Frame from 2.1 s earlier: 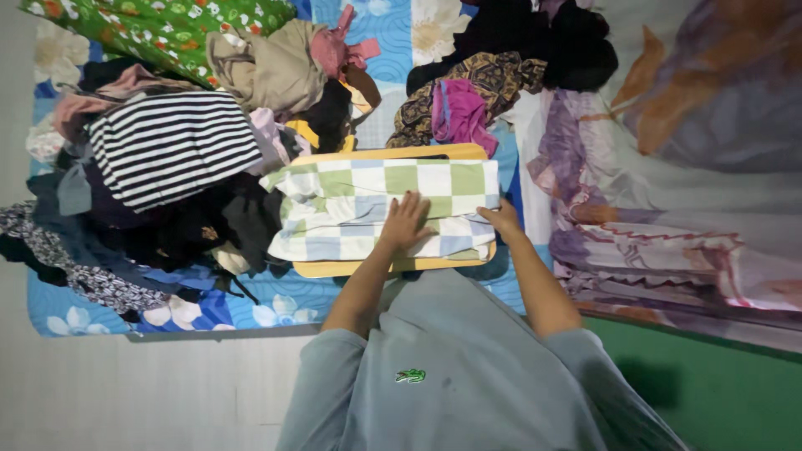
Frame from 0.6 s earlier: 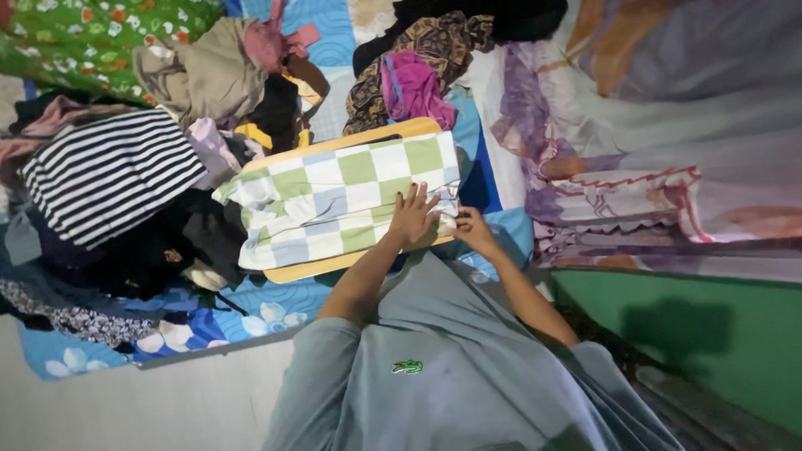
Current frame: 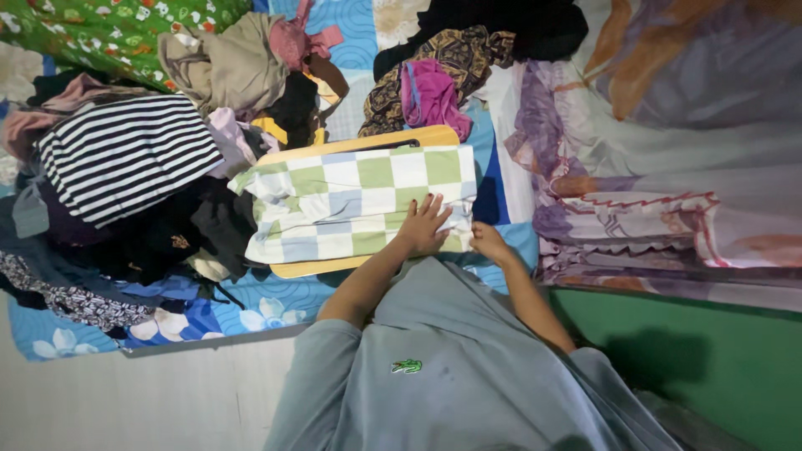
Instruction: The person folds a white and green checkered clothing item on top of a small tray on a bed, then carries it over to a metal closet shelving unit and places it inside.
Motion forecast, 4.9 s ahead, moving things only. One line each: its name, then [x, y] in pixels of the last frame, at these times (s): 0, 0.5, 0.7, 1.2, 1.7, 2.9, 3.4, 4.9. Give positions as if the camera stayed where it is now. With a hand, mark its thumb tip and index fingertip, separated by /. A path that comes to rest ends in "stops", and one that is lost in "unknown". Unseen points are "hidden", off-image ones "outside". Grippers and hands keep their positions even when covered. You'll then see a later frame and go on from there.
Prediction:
white and green checkered shirt: [358, 203] [360, 208] [358, 210] [363, 211] [357, 207] [348, 198] [343, 200] [331, 205]
left hand: [449, 231]/[450, 206] [438, 202]/[423, 181] [420, 186]/[406, 175] [414, 172]/[420, 175] [411, 164]/[432, 166] [359, 185]/[332, 170] [361, 168]/[360, 160] [323, 165]/[293, 130]
right hand: [465, 234]/[462, 229] [457, 195]/[466, 197] [451, 198]/[467, 200] [457, 191]/[455, 187] [427, 192]/[427, 184] [395, 181]/[399, 167] [410, 168]/[414, 160] [354, 221]/[349, 193]

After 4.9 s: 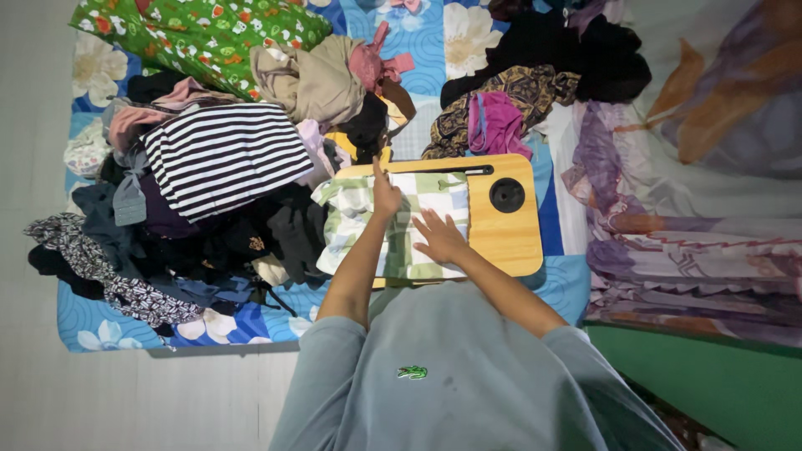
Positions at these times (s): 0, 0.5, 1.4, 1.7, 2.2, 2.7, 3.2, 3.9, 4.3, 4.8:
white and green checkered shirt: [396, 225] [402, 229] [408, 229] [412, 226] [396, 220] [389, 221] [382, 215] [375, 217] [381, 216] [386, 214]
left hand: [393, 187]/[371, 152] [434, 228]/[422, 202] [454, 210]/[436, 191] [447, 199]/[447, 187] [405, 197]/[410, 200] [358, 202]/[351, 191] [361, 215]/[331, 192] [381, 231]/[361, 202] [383, 230]/[361, 198] [386, 225]/[349, 199]
right hand: [416, 244]/[415, 217] [455, 219]/[471, 196] [460, 218]/[463, 206] [456, 215]/[465, 195] [400, 234]/[411, 194] [384, 232]/[383, 209] [371, 239]/[375, 209] [382, 228]/[395, 202] [383, 229]/[397, 202] [410, 210]/[428, 202]

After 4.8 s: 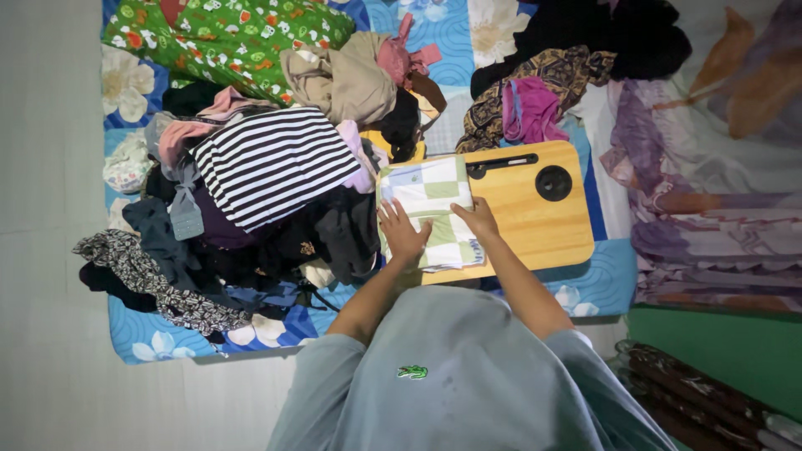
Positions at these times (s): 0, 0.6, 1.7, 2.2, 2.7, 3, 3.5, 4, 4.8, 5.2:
white and green checkered shirt: [430, 212] [453, 189] [465, 192] [463, 201] [461, 200] [456, 204] stops
left hand: [431, 222]/[392, 199] [444, 174]/[440, 179] [430, 198]/[415, 184] [423, 214]/[405, 210] [418, 210]/[413, 204] [410, 213]/[405, 211] [426, 180]/[413, 184] [418, 181]/[405, 173] [460, 203]/[434, 176] [442, 205]/[422, 182]
right hand: [454, 205]/[471, 197] [464, 189]/[467, 159] [466, 244]/[444, 225] [431, 204]/[432, 197] [409, 174]/[418, 179] [438, 159]/[428, 166] [446, 181]/[452, 166] [467, 203]/[479, 177] [463, 213]/[478, 184] [485, 196]/[497, 175]

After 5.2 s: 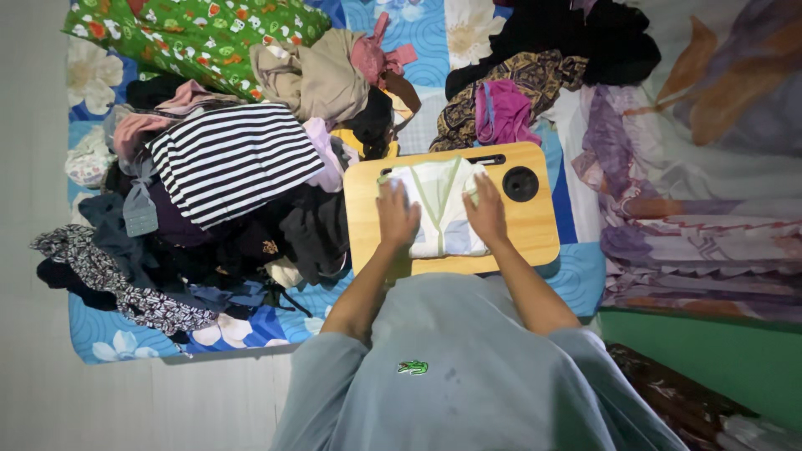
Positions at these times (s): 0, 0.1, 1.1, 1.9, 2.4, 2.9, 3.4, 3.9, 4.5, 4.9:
white and green checkered shirt: [436, 208] [437, 209] [433, 205] [437, 210] [452, 211] [463, 221] [502, 255] [585, 292] [720, 373] [738, 415]
left hand: [417, 206]/[398, 182] [407, 206]/[384, 186] [399, 200]/[401, 202] [395, 206]/[406, 208] [390, 213]/[411, 209] [388, 226]/[412, 209] [414, 263]/[447, 239] [478, 273]/[504, 276] [596, 310]/[630, 302] [617, 317]/[652, 321]
right hand: [461, 198]/[473, 176] [470, 193]/[485, 172] [470, 189]/[467, 194] [475, 210]/[464, 204] [511, 220]/[495, 209] [533, 236]/[510, 223] [582, 282]/[550, 255] [683, 331]/[645, 288] outside/[791, 375] outside

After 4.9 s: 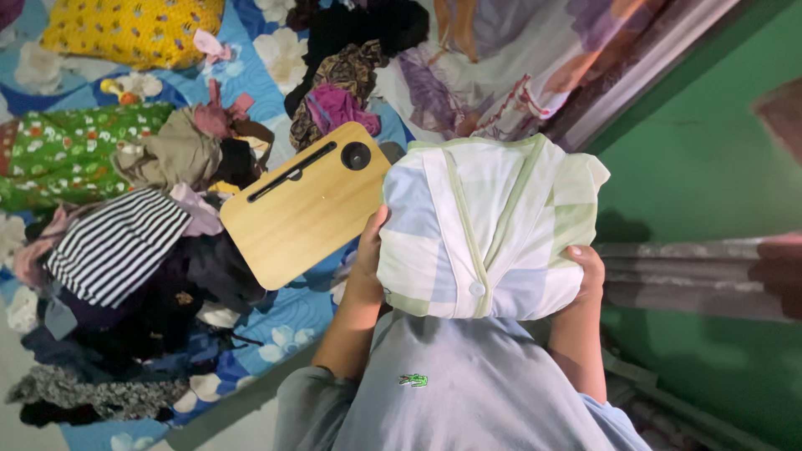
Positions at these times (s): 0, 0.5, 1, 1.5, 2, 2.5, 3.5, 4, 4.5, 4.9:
white and green checkered shirt: [489, 228] [511, 275] [588, 308] [756, 303] outside outside outside hidden hidden outside
left hand: [384, 207]/[416, 199] [415, 222]/[447, 229] [507, 230]/[534, 245] [679, 201]/[698, 225] outside outside outside unknown
right hand: [572, 248]/[548, 212] [592, 322]/[577, 278] [665, 380]/[656, 332] outside outside outside outside unknown

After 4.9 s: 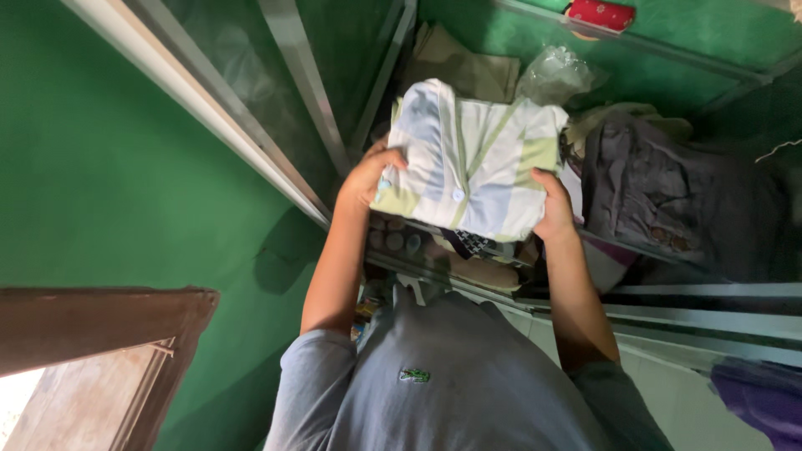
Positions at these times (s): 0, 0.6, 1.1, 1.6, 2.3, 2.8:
white and green checkered shirt: [469, 163] [465, 159] [482, 133] [491, 114] [482, 107] [469, 105]
left hand: [402, 164]/[418, 130] [406, 155]/[397, 131] [481, 175]/[481, 135] [478, 153]/[481, 115] [465, 148]/[468, 107] [447, 158]/[439, 118]
right hand: [537, 174]/[523, 161] [512, 183]/[520, 159] [494, 177]/[517, 145] [491, 156]/[518, 125] [481, 155]/[509, 121] [471, 169]/[501, 132]

